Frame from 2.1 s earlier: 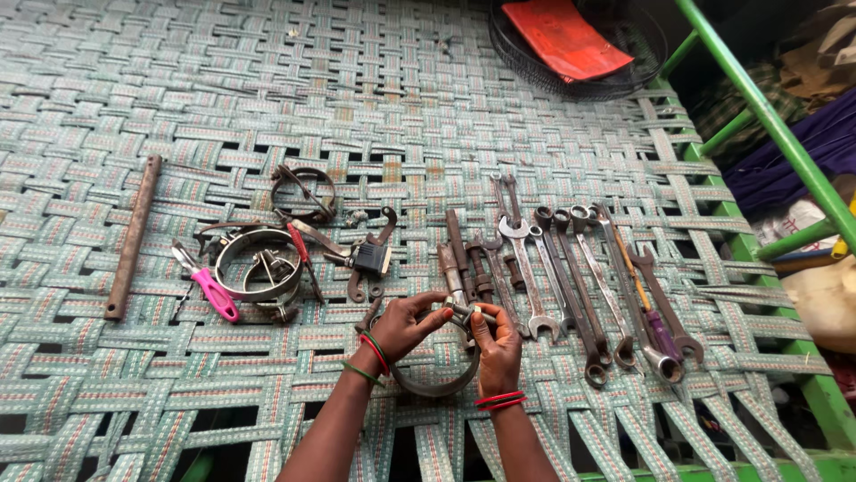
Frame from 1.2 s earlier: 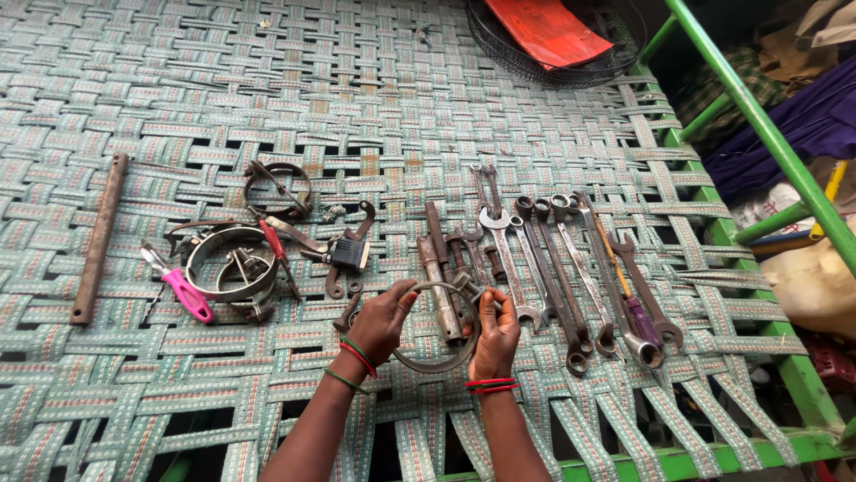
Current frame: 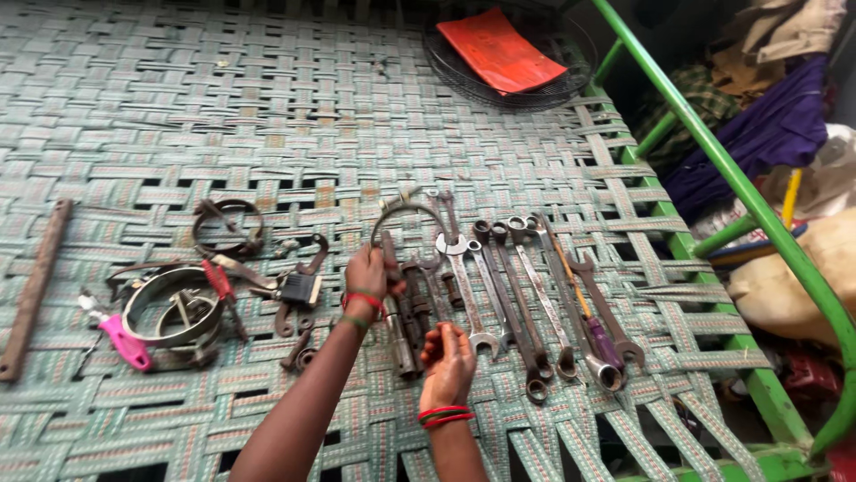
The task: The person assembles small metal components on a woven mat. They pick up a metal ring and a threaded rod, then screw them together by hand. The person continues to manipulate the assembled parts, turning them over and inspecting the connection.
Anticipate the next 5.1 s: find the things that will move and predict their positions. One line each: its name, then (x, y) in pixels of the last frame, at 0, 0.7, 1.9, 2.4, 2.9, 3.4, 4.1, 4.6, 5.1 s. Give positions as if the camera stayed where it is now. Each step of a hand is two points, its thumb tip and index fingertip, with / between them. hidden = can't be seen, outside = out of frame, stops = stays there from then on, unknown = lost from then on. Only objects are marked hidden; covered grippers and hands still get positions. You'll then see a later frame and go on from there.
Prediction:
dark metal ring clamp with bolt: (408, 234) (418, 210) (411, 221) stops
shiny metal ring clamp with bolt: (173, 304) (173, 304) (173, 304) (162, 307) (157, 292) (154, 323) (301, 358) (309, 373) (325, 361)
curved rusty metal strap: (140, 266) (140, 266) (140, 266) (140, 266) hidden hidden (278, 330) (301, 318) (180, 261)
left hand: (378, 243)/(387, 251) (399, 212)/(394, 214) (295, 236)/(292, 221) (209, 334)/(186, 326) (138, 307)/(136, 306) (100, 371)/(121, 361) (324, 400)/(321, 384) (245, 362)/(241, 356) (168, 366)/(188, 366)
right hand: (450, 328)/(443, 326) (442, 328)/(435, 329) (438, 329)/(433, 329) (384, 345)/(377, 344) (352, 353)/(346, 354) (344, 356)/(337, 357) (340, 353)/(332, 349) (318, 378)/(323, 347) (343, 367)/(347, 340)

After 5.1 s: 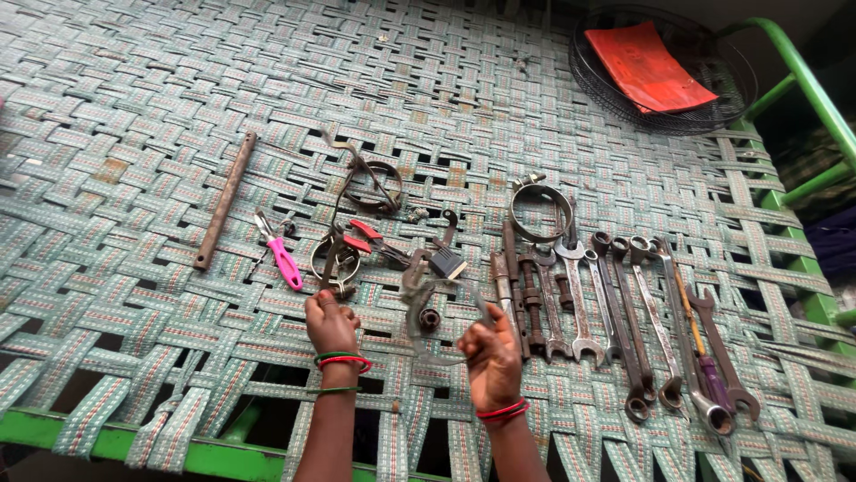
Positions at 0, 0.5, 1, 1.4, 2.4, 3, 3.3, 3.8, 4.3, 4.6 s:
shiny metal ring clamp with bolt: (448, 319) (450, 339) (450, 349) (449, 336) (460, 341) (446, 331) (444, 329) (456, 355) (449, 328) (451, 325)
curved rusty metal strap: (341, 204) (317, 238) stops
left hand: (320, 288)/(332, 293) (386, 285)/(385, 274) (455, 327)/(445, 325) (425, 312)/(418, 318) (462, 335)/(442, 330) (411, 303)/(405, 307) (416, 297)/(417, 304) (472, 338)/(459, 333) (418, 303)/(414, 306) (420, 302)/(417, 299)
right hand: (478, 326)/(481, 304) (510, 312)/(494, 340) (474, 324)/(462, 332) (493, 314)/(483, 338) (493, 315)/(469, 300) (506, 317)/(469, 311) (498, 317)/(473, 306) (467, 332)/(467, 316) (468, 326)/(460, 317) (466, 332)/(468, 317)

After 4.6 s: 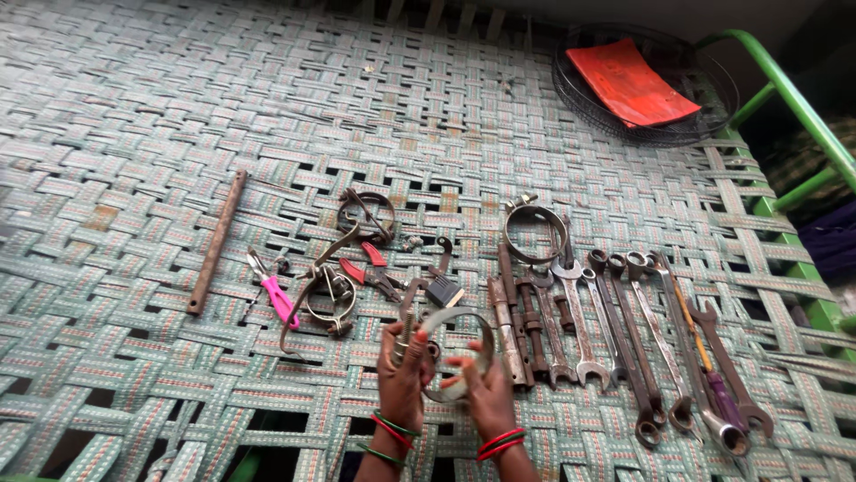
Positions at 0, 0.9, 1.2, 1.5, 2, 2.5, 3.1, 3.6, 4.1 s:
shiny metal ring clamp with bolt: (452, 353) (438, 333) (439, 331) (434, 331) (447, 339) (453, 333) (471, 375) stops
left hand: (419, 333)/(417, 329) (398, 323)/(403, 312) (390, 324)/(402, 312) (382, 317)/(400, 308) (442, 339)/(428, 304) (437, 332)/(447, 315) (483, 366)/(470, 353) (480, 360)/(472, 344) (474, 359)/(468, 344)
right hand: (468, 359)/(469, 343) (465, 366)/(450, 354) (438, 382)/(427, 373) (430, 378)/(443, 374) (466, 357)/(471, 339) (473, 352)/(469, 346) (497, 347)/(501, 332) (492, 355)/(506, 339) (487, 357)/(481, 344)

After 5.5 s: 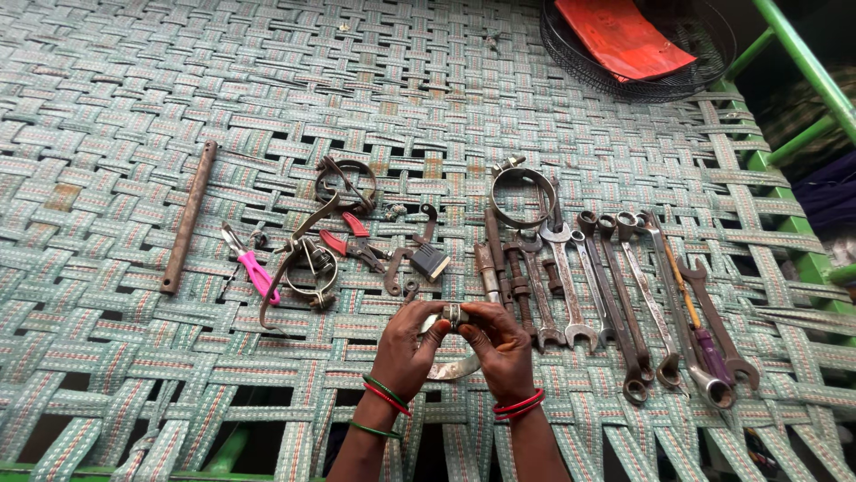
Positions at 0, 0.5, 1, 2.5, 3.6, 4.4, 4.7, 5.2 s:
shiny metal ring clamp with bolt: (452, 345) (452, 347) (451, 340) (443, 307) (595, 175) (584, 192) stops
left hand: (447, 323)/(445, 307) (443, 317)/(446, 302) (441, 312)/(441, 292) (399, 309)/(400, 314) (560, 176)/(560, 189) (444, 250)/(439, 243) (350, 289)/(347, 283) (416, 327)/(404, 317)
right hand: (463, 330)/(465, 309) (459, 325)/(464, 301) (464, 331)/(475, 289) (493, 318)/(511, 298) (521, 326)/(524, 319) (510, 331)/(513, 325) (491, 341)/(496, 333) (469, 342)/(470, 337)

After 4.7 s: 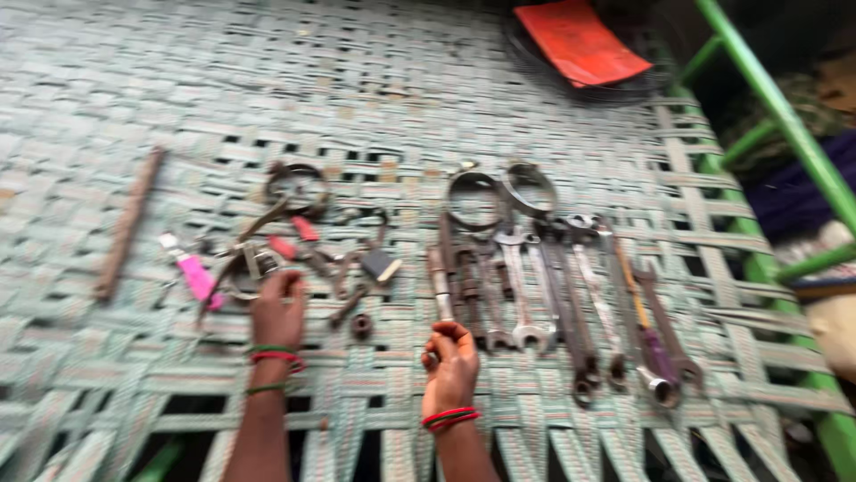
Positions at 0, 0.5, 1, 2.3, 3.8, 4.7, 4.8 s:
rusty threaded bolt: (348, 307) (371, 302) (400, 323) (402, 335) (402, 337) (400, 336) (403, 325)
small dark metal nut: (365, 285) (365, 285) (365, 285) (365, 285) hidden (361, 297) (388, 319)
left hand: (298, 281)/(296, 275) (366, 320)/(355, 311) (388, 338)/(390, 330) (339, 279)/(336, 261) (378, 296)/(371, 280) (383, 301)/(379, 294) (386, 323)/(384, 315)
right hand: (437, 334)/(442, 327) (414, 335)/(415, 330) (400, 325)/(401, 314) (393, 346)/(399, 325) (388, 351)/(395, 335) (403, 326)/(413, 307) (408, 323)/(409, 305)

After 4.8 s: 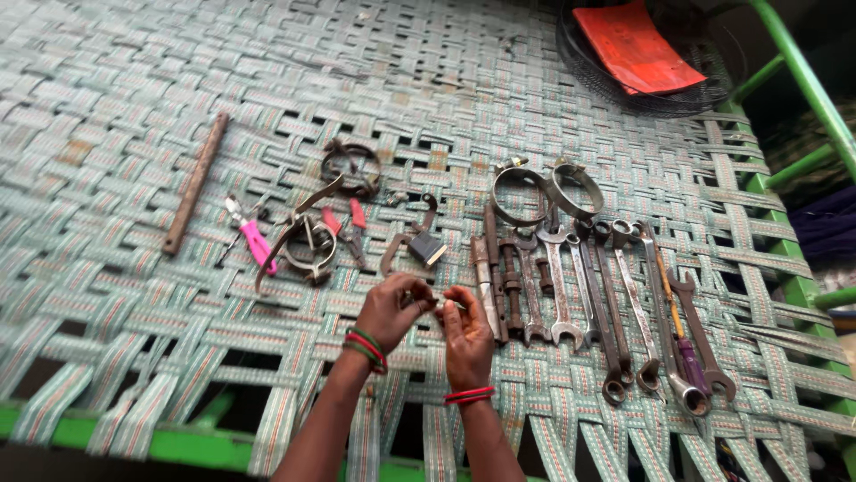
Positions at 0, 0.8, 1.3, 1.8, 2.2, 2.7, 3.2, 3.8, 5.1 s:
left hand: (428, 304)/(426, 296) (428, 316)/(427, 305) (436, 319)/(432, 300) (429, 316)/(422, 293) (423, 314)/(420, 297) (425, 317)/(422, 299) (433, 318)/(426, 304) (431, 315)/(426, 305) (424, 314)/(423, 304)
right hand: (450, 305)/(451, 288) (462, 299)/(451, 306) (451, 301)/(444, 302) (442, 310)/(449, 292) (438, 319)/(442, 299) (439, 321)/(441, 298) (438, 314)/(449, 296) (438, 319)/(444, 294) (439, 319)/(442, 298)

